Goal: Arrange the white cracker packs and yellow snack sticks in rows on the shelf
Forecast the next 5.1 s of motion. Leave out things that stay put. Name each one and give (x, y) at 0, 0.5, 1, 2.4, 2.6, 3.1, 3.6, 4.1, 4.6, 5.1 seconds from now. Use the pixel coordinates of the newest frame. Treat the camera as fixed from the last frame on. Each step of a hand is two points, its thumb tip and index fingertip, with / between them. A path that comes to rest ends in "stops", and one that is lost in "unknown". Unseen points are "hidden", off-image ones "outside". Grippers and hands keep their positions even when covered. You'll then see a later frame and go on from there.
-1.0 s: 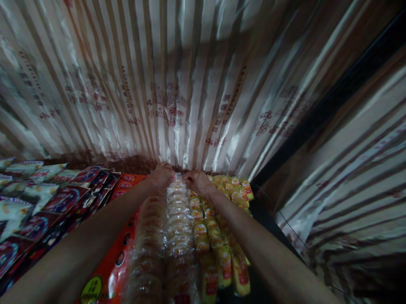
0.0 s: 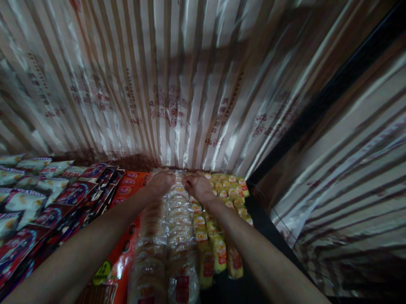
row of white cracker packs: (180, 217) (179, 218) (179, 219) (179, 220) (179, 221) (179, 221) (180, 222) (179, 222) (179, 224) (179, 225)
right hand: (186, 183)/(185, 186) (188, 184)/(185, 185) (185, 192)/(183, 193) (187, 193)/(186, 194) (188, 193)/(186, 194) (187, 203)/(186, 205) (187, 201)/(187, 202) (184, 209)/(183, 211) (188, 209)/(187, 208) (188, 217)/(188, 220)

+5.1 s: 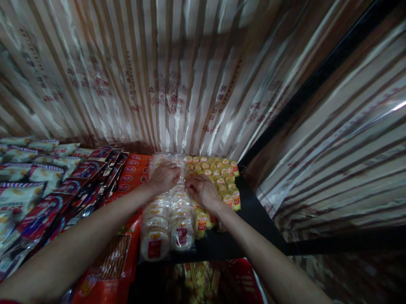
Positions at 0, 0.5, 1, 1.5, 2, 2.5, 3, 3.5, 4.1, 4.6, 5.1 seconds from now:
left hand: (177, 178)/(178, 180) (177, 186)/(175, 187) (176, 185)/(175, 188) (180, 195)/(176, 195) (180, 192)/(177, 193) (177, 198)/(175, 198) (176, 197)/(174, 198) (185, 252)/(187, 253) (159, 257)/(167, 260) (157, 252)/(166, 253) (174, 265)/(178, 264)
right hand: (188, 188)/(187, 191) (186, 193)/(188, 192) (186, 199)/(187, 197) (189, 194)/(188, 194) (188, 204)/(189, 204) (188, 201)/(190, 201) (187, 217)/(189, 217) (187, 213)/(190, 215) (181, 245)/(172, 227) (176, 252)/(169, 233) (211, 259)/(203, 242)

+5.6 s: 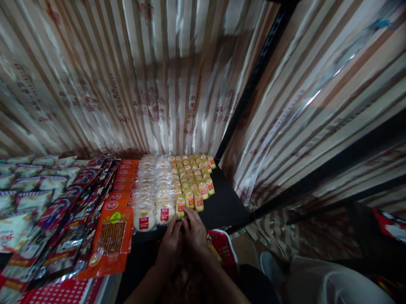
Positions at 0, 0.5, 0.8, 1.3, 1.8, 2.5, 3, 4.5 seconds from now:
left hand: (179, 232)/(183, 222) (180, 226)/(182, 214) (182, 222)/(183, 211) (182, 224)/(183, 212) (187, 225)/(191, 214) (190, 216)/(196, 207) (190, 216)/(196, 206) (200, 214)/(206, 200)
right hand: (186, 218)/(182, 208) (188, 217)/(183, 207) (188, 216)/(183, 206) (190, 217)/(187, 205) (192, 216)/(189, 203) (200, 206)/(202, 196) (197, 202)/(201, 192) (204, 199)/(201, 193)

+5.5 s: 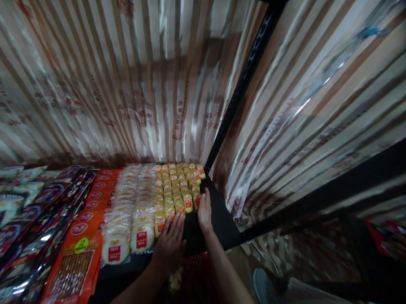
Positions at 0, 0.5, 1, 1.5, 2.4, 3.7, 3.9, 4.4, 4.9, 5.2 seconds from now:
right hand: (204, 194)/(206, 188) (196, 192)/(195, 185) (194, 185)/(196, 178) (197, 181)/(192, 176) (193, 175)/(191, 169) (189, 171)/(187, 166) (189, 170)/(188, 166) (206, 171)/(204, 166) (197, 177)/(202, 170) (196, 177)/(200, 172)

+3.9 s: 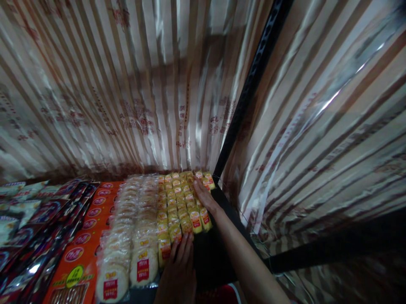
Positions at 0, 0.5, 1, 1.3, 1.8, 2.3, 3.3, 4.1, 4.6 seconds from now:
right hand: (195, 182)/(193, 176) (214, 181)/(212, 175) (205, 188)/(210, 180) (203, 188)/(208, 182) (201, 187)/(204, 182) (201, 187)/(204, 182) (205, 190)/(204, 188) (211, 186)/(209, 182) (219, 201)/(215, 196)

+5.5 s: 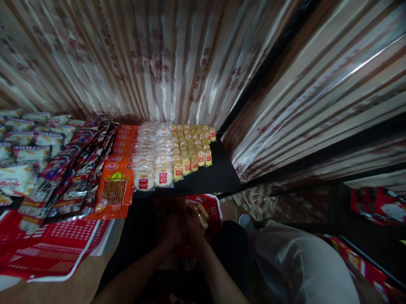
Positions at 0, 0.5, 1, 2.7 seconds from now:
left hand: (179, 224)/(183, 219) (187, 209)/(186, 207) (183, 209)/(181, 204) (196, 222)/(189, 217)

